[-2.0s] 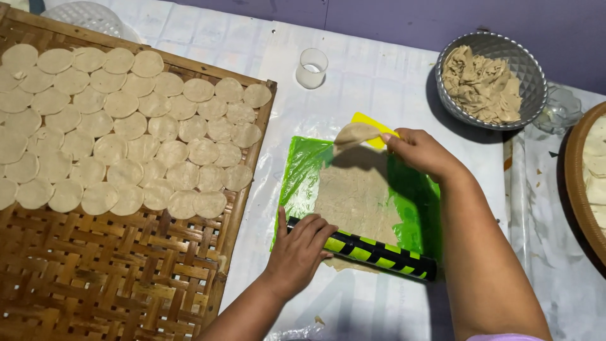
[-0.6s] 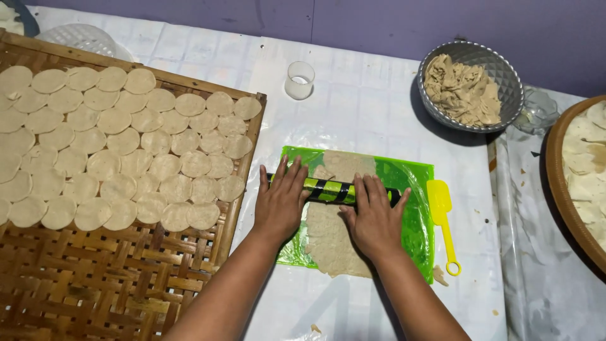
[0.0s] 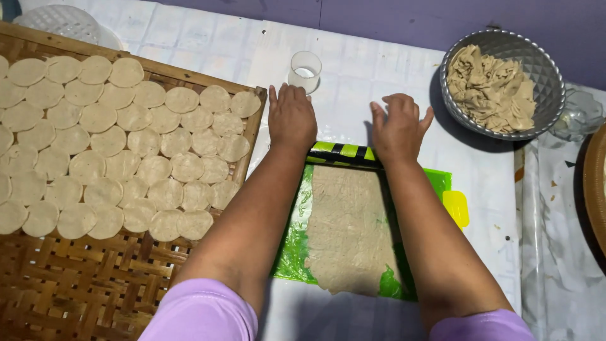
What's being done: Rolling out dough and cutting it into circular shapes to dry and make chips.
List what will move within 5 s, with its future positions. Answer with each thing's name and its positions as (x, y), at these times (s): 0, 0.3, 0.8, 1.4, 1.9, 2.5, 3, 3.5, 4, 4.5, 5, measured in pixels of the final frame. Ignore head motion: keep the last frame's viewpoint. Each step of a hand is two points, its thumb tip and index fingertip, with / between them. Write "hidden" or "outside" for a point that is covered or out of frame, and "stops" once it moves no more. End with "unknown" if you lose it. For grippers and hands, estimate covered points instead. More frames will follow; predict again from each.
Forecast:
green and black striped rolling pin: (343, 155) (351, 153) (343, 200) (340, 184) (346, 220) (355, 252) (527, 241) (511, 249) stops
yellow plastic spatula: (457, 213) (457, 213) (457, 213) (457, 213) (457, 213) (457, 213) (457, 213) (506, 191) (500, 127) (532, 123) (496, 137)
gray patterned bowl of dough: (502, 85) (502, 85) (502, 85) (502, 85) (502, 85) (502, 85) (502, 85) (502, 85) (502, 85) (497, 116) (500, 121)
left hand: (308, 99)/(303, 96) (298, 87)/(308, 88) (308, 181)/(303, 160) (313, 159)/(304, 130) (313, 181)/(306, 158) (316, 265)/(299, 221) (310, 258)/(292, 220) (310, 261)/(293, 223) (310, 260)/(292, 223) (316, 243)/(309, 204) (465, 156)/(430, 122)
right hand: (375, 106)/(385, 105) (367, 175)/(370, 149) (351, 208)/(369, 179) (354, 168)/(376, 140) (373, 176)/(390, 153) (388, 280)/(402, 253) (507, 276)/(525, 261) (511, 219)/(516, 209) (504, 149)/(512, 150) (545, 133)/(538, 129) (511, 139)/(507, 139)

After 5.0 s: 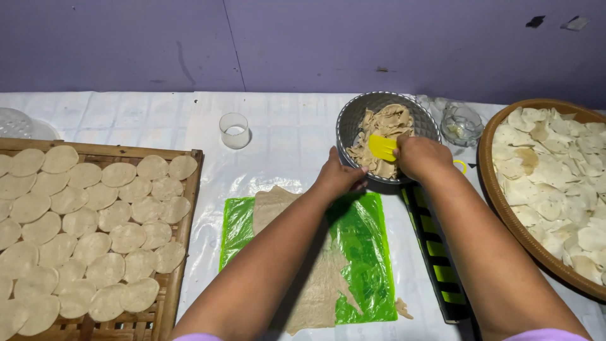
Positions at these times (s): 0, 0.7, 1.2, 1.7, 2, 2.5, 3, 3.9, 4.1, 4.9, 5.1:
green and black striped rolling pin: (436, 251) (436, 251) (436, 251) (436, 251) (436, 251) (436, 251) (436, 251) (416, 236) (350, 257) (244, 245) (246, 227)
yellow plastic spatula: (391, 151) (364, 154) (396, 172) (301, 228) (248, 262) (241, 248) (296, 265) (401, 318) stops
gray patterned bowl of dough: (388, 137) (376, 137) (372, 133) stops
lump of beige dough: hidden (362, 156) (372, 133) (270, 220) (221, 252) (217, 256) (226, 251) (226, 251) (226, 251) (235, 256) (233, 255)
left hand: (366, 171)/(337, 148) (354, 168)/(327, 146) (333, 179)/(317, 158) (206, 263)/(210, 247) (231, 261)/(219, 240) (219, 255)/(217, 237) (227, 256)/(221, 241) (195, 277)/(194, 254) (166, 286)/(168, 264) (218, 215)/(211, 192) (214, 188)/(205, 169)
right hand: (397, 150)/(399, 151) (366, 156)/(368, 166) (379, 142)/(374, 145) (296, 224)/(289, 215) (250, 272)/(252, 248) (257, 275)/(244, 242) (312, 293)/(298, 259) (411, 261)/(431, 241) (366, 291)/(373, 251) (264, 230)/(276, 212) (265, 193)/(273, 175)

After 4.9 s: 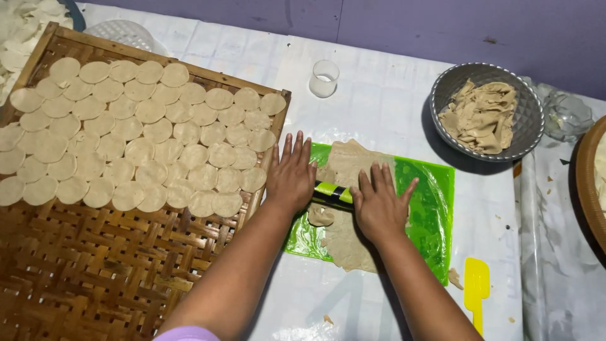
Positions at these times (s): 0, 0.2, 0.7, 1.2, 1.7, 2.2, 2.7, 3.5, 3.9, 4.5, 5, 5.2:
green and black striped rolling pin: (335, 195) (337, 180) (332, 197) (334, 181) (338, 203) (332, 220) (329, 188) (331, 217) (333, 235) (332, 277) (348, 208) (345, 188)
lump of beige dough: (322, 204) (318, 203) (320, 212) (315, 209) (316, 219) hidden hidden hidden hidden hidden hidden hidden
left hand: (315, 162)/(309, 141) (315, 137)/(306, 119) (311, 175)/(301, 151) (313, 147)/(304, 130) (306, 188)/(302, 174) (297, 190)/(295, 168) (301, 143)/(295, 124) (300, 181)/(292, 156) (299, 209)/(295, 178) (273, 284)/(297, 252) (305, 201)/(303, 177) (312, 169)/(304, 145)
right hand: (353, 187)/(363, 174) (358, 154)/(365, 139) (351, 189)/(363, 167) (350, 158)/(360, 140) (341, 218)/(344, 189) (333, 213)/(349, 193) (344, 152)/(356, 137) (348, 184)/(356, 165) (342, 210)/(347, 189) (352, 291)/(346, 262) (352, 220)/(367, 194) (349, 180)/(369, 159)

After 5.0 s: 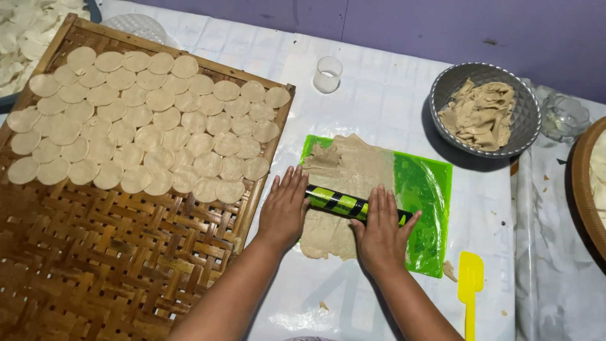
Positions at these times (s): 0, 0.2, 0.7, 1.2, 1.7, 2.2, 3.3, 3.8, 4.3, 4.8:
green and black striped rolling pin: (350, 206) (348, 187) (349, 166) (351, 181) (348, 152) (354, 143) (357, 150) (356, 140) (337, 201) (345, 226)
left hand: (309, 198)/(307, 174) (316, 166)/(309, 143) (319, 128)/(311, 109) (307, 182)/(302, 157) (320, 123)/(312, 109) (318, 102)/(307, 88) (329, 122)/(320, 103) (314, 97)/(311, 81) (304, 145)/(294, 120) (303, 196)/(302, 169)
right hand: (354, 217)/(370, 192) (353, 178)/(372, 158) (354, 140)/(365, 124) (344, 199)/(353, 171) (351, 127)/(359, 120) (346, 154)/(355, 136) (359, 130)/(367, 124) (358, 155)/(370, 139) (353, 193)/(361, 180) (351, 210)/(358, 189)

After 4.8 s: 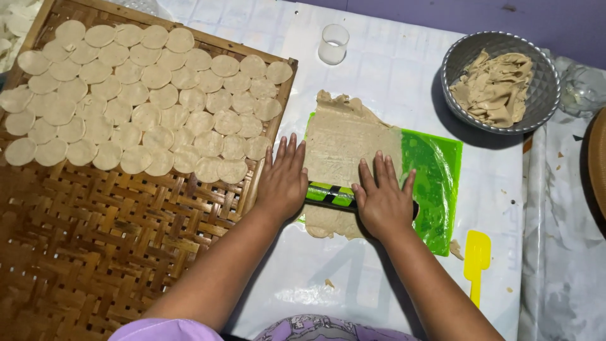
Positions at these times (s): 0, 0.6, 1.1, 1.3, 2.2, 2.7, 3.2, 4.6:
green and black striped rolling pin: (348, 199) (345, 217) (345, 243) (354, 252) (500, 233) stops
yellow plastic spatula: (476, 272) (476, 272) (476, 272) (476, 272) (471, 253) (332, 216) (329, 217) (336, 238)
left hand: (305, 169)/(304, 143) (308, 182)/(304, 154) (302, 240)/(296, 208) (298, 246)/(288, 213) (316, 264)/(317, 241) (317, 264)/(317, 243) (316, 263)/(317, 244) (293, 261)/(292, 238)
right hand: (354, 183)/(362, 162) (357, 195)/(366, 176) (351, 257)/(362, 224) (368, 271)/(371, 241) (472, 282)/(479, 260) (337, 236)/(338, 233) (332, 230)/(332, 234) (335, 252)/(340, 252)

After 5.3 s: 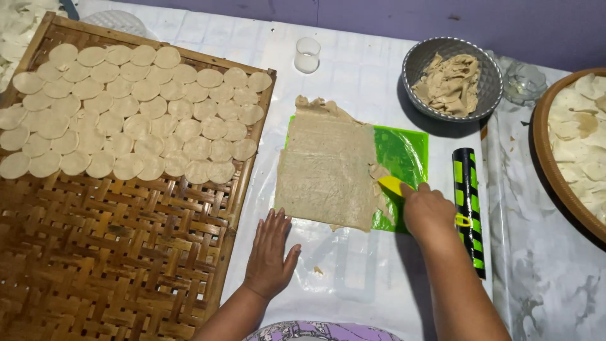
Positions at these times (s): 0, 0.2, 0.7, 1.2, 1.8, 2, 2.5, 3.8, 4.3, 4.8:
green and black striped rolling pin: (469, 211) (469, 211) (469, 211) (469, 211) (469, 211) (469, 211) (469, 211) (469, 211) (392, 198) (380, 177)
yellow plastic spatula: (405, 191) (401, 155) (323, 104) (385, 115) (367, 108) (328, 101) (404, 140) (545, 247) stops
beige dough trimmings: (322, 107) (322, 107) (322, 107) (322, 107) (320, 103) (307, 98) (380, 132) (387, 179) (393, 173) (387, 189)
left hand: (299, 244)/(289, 215) (299, 243)/(290, 214) (297, 239)/(288, 211) (297, 239)/(287, 212) (298, 239)/(288, 212) (298, 239)/(288, 213) (296, 235)/(286, 208) (294, 225)/(286, 201) (379, 190)/(383, 164) (372, 136)/(365, 116)
right hand: (413, 198)/(407, 185) (407, 163)/(406, 160) (322, 115)/(325, 112) (391, 118)/(388, 124) (355, 108)/(370, 111) (326, 102)/(337, 107) (405, 143)/(412, 150) (494, 232)/(511, 223) (425, 216)/(418, 188) (408, 148)/(413, 135)

